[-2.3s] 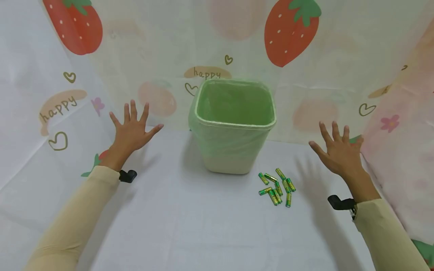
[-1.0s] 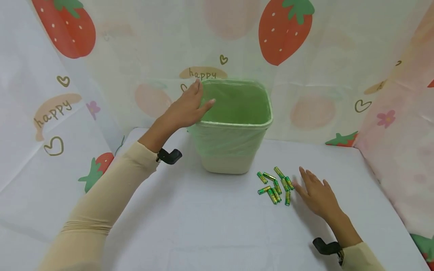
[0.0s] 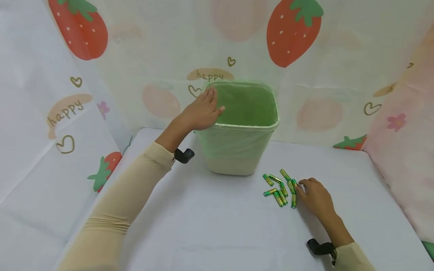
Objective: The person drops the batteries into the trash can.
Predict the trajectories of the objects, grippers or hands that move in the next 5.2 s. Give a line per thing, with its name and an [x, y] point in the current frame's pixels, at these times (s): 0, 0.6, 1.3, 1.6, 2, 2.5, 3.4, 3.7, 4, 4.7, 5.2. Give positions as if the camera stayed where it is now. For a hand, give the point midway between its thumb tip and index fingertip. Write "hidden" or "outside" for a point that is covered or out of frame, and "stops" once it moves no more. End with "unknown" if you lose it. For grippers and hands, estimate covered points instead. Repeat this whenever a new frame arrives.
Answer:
green and yellow battery: [295, 185] [297, 186] [298, 186] [299, 183] [301, 175] [309, 157] [312, 116] [300, 109] [283, 106] [255, 109] [247, 111]
right hand: [289, 183] [291, 186] [292, 186] [292, 184] [296, 175] [303, 158] [305, 118] [295, 110] [278, 106] [251, 109] [243, 111]

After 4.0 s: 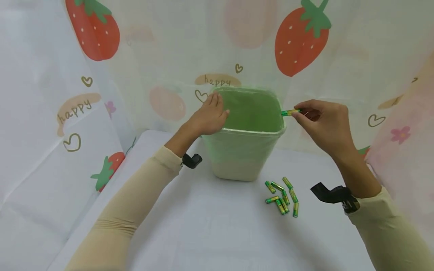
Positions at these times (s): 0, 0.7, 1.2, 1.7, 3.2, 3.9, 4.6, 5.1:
green and yellow battery: [291, 112] [263, 115] [254, 117] hidden hidden hidden hidden hidden
right hand: [286, 113] [258, 115] [250, 117] [250, 120] [282, 149] [289, 173] [291, 192] [291, 202]

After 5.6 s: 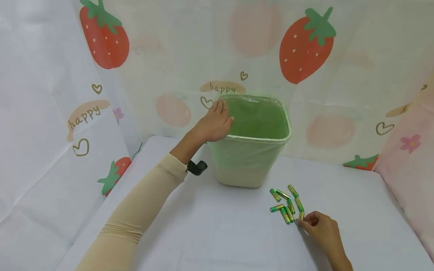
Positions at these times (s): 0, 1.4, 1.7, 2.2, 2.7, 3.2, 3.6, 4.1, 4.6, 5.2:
green and yellow battery: [301, 218] [304, 212] [305, 204] [306, 190] [306, 177] [311, 157] [307, 139] [288, 122] [268, 112] [256, 109]
right hand: [293, 216] [298, 212] [299, 203] [301, 190] [302, 177] [307, 159] [302, 142] [285, 126] [267, 116] [254, 114]

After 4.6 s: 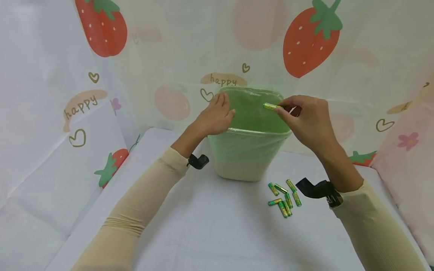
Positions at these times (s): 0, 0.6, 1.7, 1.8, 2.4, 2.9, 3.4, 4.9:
green and yellow battery: [273, 107] [259, 104] hidden hidden hidden hidden hidden hidden
right hand: [270, 111] [256, 108] [251, 119] [252, 118] [263, 124] [275, 127] [283, 140] [294, 182]

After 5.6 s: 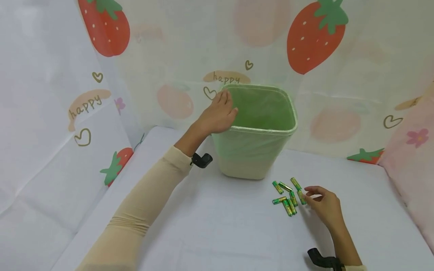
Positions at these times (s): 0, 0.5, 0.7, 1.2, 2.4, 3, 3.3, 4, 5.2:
green and yellow battery: [302, 197] [302, 197] [301, 197] [301, 196] [306, 193] [310, 186] [311, 182] [309, 158] [276, 108]
right hand: [295, 189] [294, 193] [294, 195] [294, 196] [299, 192] [306, 182] [306, 178] [304, 155] [270, 104]

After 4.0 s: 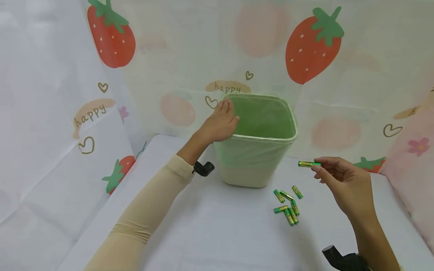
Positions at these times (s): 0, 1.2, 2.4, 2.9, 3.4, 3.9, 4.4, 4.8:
green and yellow battery: [309, 164] [274, 115] hidden hidden hidden hidden hidden hidden
right hand: [305, 163] [270, 112] [276, 111] [291, 122] [299, 140] [298, 161] [298, 175] [296, 181]

